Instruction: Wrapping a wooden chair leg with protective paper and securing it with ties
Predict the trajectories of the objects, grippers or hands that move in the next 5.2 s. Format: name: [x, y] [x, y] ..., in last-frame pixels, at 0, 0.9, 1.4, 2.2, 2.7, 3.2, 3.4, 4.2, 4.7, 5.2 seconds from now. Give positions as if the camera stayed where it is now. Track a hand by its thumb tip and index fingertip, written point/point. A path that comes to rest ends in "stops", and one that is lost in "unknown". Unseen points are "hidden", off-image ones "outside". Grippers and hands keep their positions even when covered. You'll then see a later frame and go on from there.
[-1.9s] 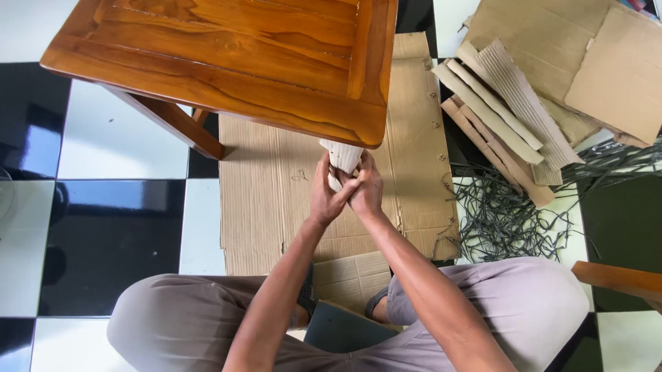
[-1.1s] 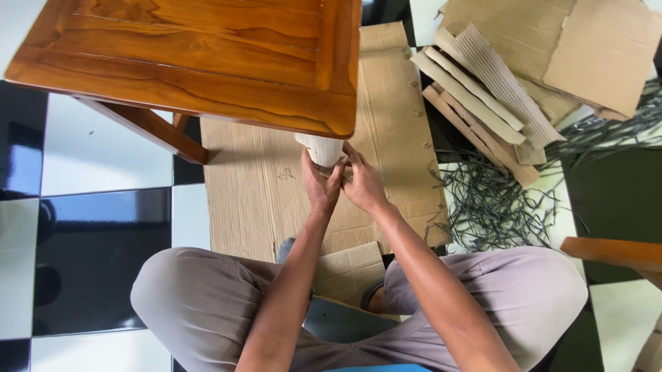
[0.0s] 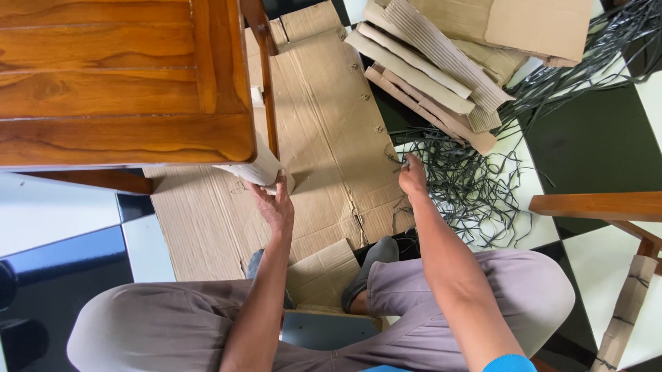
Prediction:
corrugated paper wrap: [261, 169] [258, 175] [256, 176] [257, 185] [247, 191] [254, 185] [259, 180] [244, 180] stops
black plastic tie: [401, 161] [298, 162] [288, 169] [257, 176] [246, 178] [251, 179] [255, 180] [257, 182] stops
left hand: [288, 171]/[253, 167] [295, 176]/[269, 160] [298, 180]/[273, 149] [252, 152]/[251, 138] [228, 166]/[232, 167] [241, 178]/[242, 178] [251, 180]/[249, 180] [261, 182]/[259, 179] [261, 183]/[259, 179] [270, 190]/[266, 185]
right hand: [405, 163]/[407, 153] [293, 171]/[287, 154] [259, 187]/[274, 154] [255, 187]/[263, 152] [250, 191]/[260, 157] [260, 180]/[271, 158] [267, 172]/[285, 153] [261, 177]/[280, 160] [278, 177]/[275, 182] [278, 193]/[275, 196]

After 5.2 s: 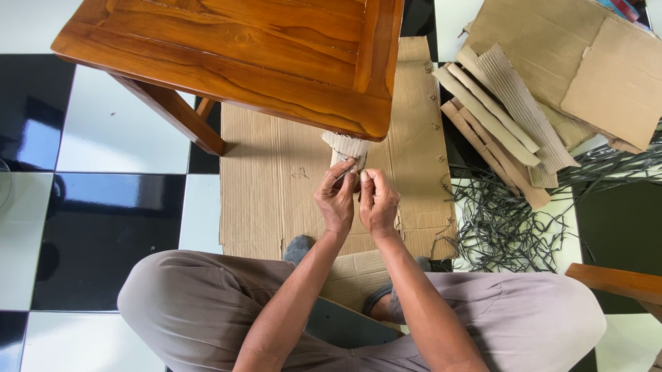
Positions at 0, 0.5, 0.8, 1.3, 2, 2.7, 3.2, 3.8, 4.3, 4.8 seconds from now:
left hand: [355, 171]/[353, 165] [356, 169]/[354, 166] [356, 172]/[357, 164] [357, 172]/[356, 163] [352, 174]/[341, 163] [339, 176]/[329, 156] [346, 172]/[332, 156] [350, 173]/[337, 164] [332, 164]/[344, 162] [353, 177]/[352, 165]
right hand: [365, 174]/[359, 177] [356, 183]/[352, 189] [359, 183]/[356, 185] [359, 172]/[356, 169] [363, 174]/[360, 169] [328, 182]/[312, 172] [366, 178]/[352, 168] [360, 173]/[353, 172] [357, 168]/[358, 167] [359, 173]/[355, 170]

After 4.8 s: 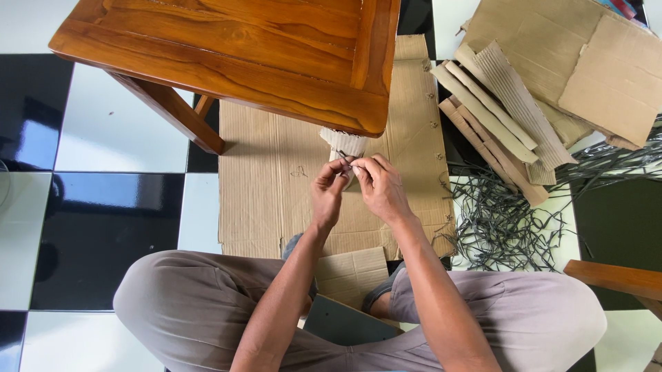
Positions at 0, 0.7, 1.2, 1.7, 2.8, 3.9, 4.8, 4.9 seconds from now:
left hand: [351, 173]/[351, 161] [344, 167]/[342, 166] [353, 173]/[355, 175] [355, 178]/[356, 176] [348, 164]/[355, 163] [348, 165]/[353, 165] [346, 167]/[348, 165] [342, 166]/[346, 163]
right hand: [357, 169]/[354, 166] [369, 160]/[370, 159] [367, 161]/[368, 161] [353, 166]/[350, 161] [358, 169]/[354, 166] [360, 172]/[355, 166] [356, 168]/[354, 166] [357, 167]/[355, 165]

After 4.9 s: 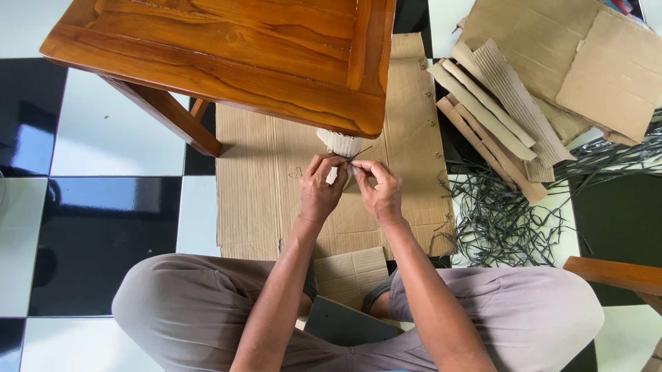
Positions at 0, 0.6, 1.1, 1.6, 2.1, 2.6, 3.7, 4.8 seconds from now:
black plastic tie: hidden hidden hidden hidden hidden hidden [391, 199] [352, 190]
left hand: [341, 165]/[345, 163] [338, 162]/[340, 160] [341, 159]/[342, 162] [343, 167]/[329, 151] [334, 178]/[311, 162] [389, 228]/[385, 222] [388, 194]/[386, 196] [344, 181]/[343, 184]
right hand: [356, 167]/[354, 164] [368, 166]/[369, 168] [370, 164]/[372, 167] [353, 171]/[358, 157] [363, 184]/[368, 164] [438, 215]/[442, 213] [399, 214]/[399, 208] [362, 195]/[362, 196]

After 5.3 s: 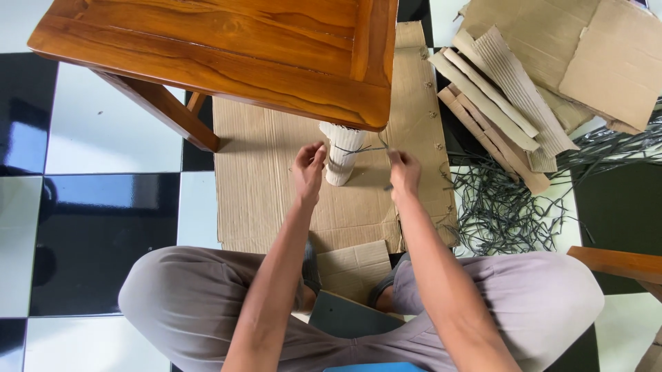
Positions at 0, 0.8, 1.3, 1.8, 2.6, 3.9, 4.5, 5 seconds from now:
black plastic tie: [379, 142] [331, 153] [331, 163] [335, 162] [341, 170] stops
left hand: [326, 147]/[323, 144] [326, 155]/[323, 154] [325, 164]/[326, 166] [331, 164]/[332, 164] [349, 174]/[345, 174] [351, 184]/[353, 178] [347, 176]/[348, 178] [346, 171]/[344, 177]
right hand: [391, 147]/[388, 153] [366, 154]/[362, 150] [360, 165]/[357, 169] [364, 165]/[360, 168] [357, 183]/[356, 179] [343, 172]/[346, 170] [354, 175]/[347, 170] [356, 174]/[349, 170]

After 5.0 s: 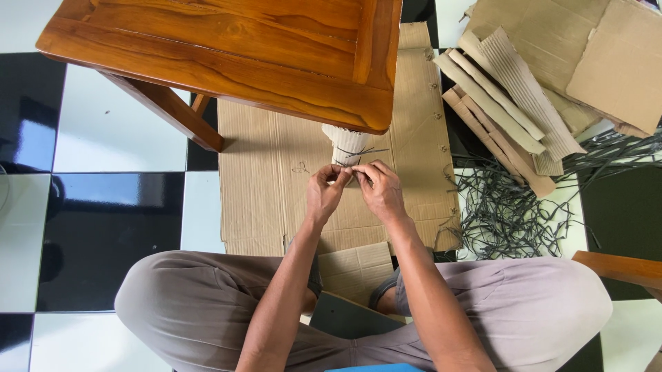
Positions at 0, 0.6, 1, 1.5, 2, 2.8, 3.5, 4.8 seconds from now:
left hand: [349, 172]/[348, 177] [340, 166]/[345, 168] [348, 177]/[343, 167] [347, 177]/[344, 174] [341, 171]/[341, 173] [355, 177]/[355, 176] [353, 186]/[352, 178] [348, 170]/[350, 172]
right hand: [359, 174]/[352, 170] [354, 171]/[357, 168] [358, 178]/[349, 172] [360, 176]/[354, 170] [367, 167]/[370, 167] [351, 186]/[350, 184] [355, 173]/[354, 171] [358, 173]/[355, 171]

